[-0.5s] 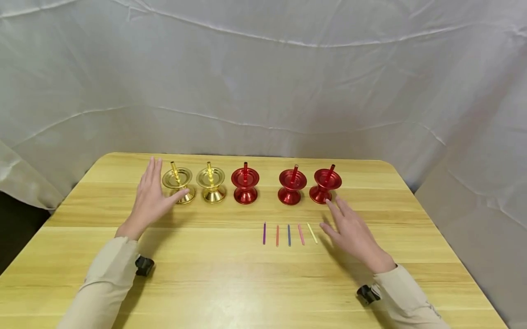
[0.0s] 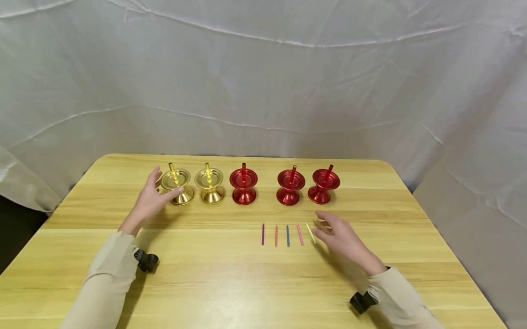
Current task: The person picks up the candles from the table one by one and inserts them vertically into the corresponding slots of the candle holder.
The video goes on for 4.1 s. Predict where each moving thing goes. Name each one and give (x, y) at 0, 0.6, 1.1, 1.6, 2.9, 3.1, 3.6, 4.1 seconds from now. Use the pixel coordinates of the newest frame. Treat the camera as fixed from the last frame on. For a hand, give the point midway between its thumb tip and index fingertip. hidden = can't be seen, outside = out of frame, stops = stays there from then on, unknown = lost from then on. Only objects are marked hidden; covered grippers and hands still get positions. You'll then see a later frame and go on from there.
yellow candle: (310, 233) (310, 233) (311, 233) (311, 229) (273, 201) (265, 199) (245, 190) (227, 173)
right hand: (317, 220) (312, 227) (310, 231) (312, 229) (273, 200) (265, 197) (245, 188) (228, 172)

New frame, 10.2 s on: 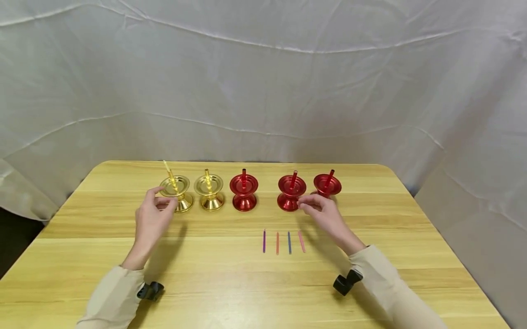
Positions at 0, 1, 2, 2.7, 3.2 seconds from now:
pink candle: (302, 241) (302, 241) (301, 239) (299, 234) (277, 221)
left hand: (172, 192) (205, 188) (208, 184) stops
right hand: (301, 203) (304, 226) (299, 239) (298, 234) (277, 219)

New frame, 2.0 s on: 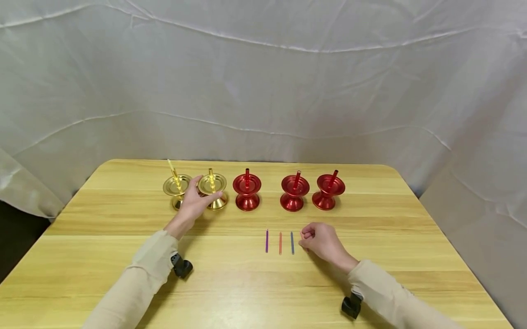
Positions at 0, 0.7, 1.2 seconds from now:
pink candle: (304, 239) (301, 235) (280, 221)
right hand: (302, 240) (301, 234) (280, 219)

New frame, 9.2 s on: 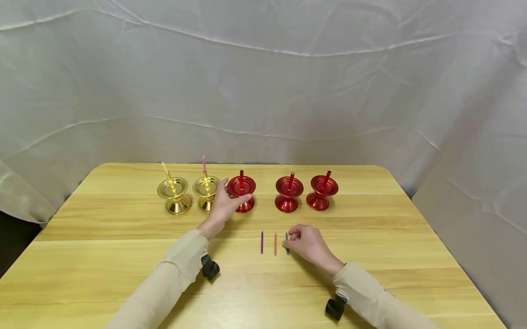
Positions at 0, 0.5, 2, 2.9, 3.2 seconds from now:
blue candle: (287, 243) (288, 239) (269, 197) (249, 168) (245, 163)
right hand: (286, 240) (289, 240) (269, 194) (250, 163) (245, 158)

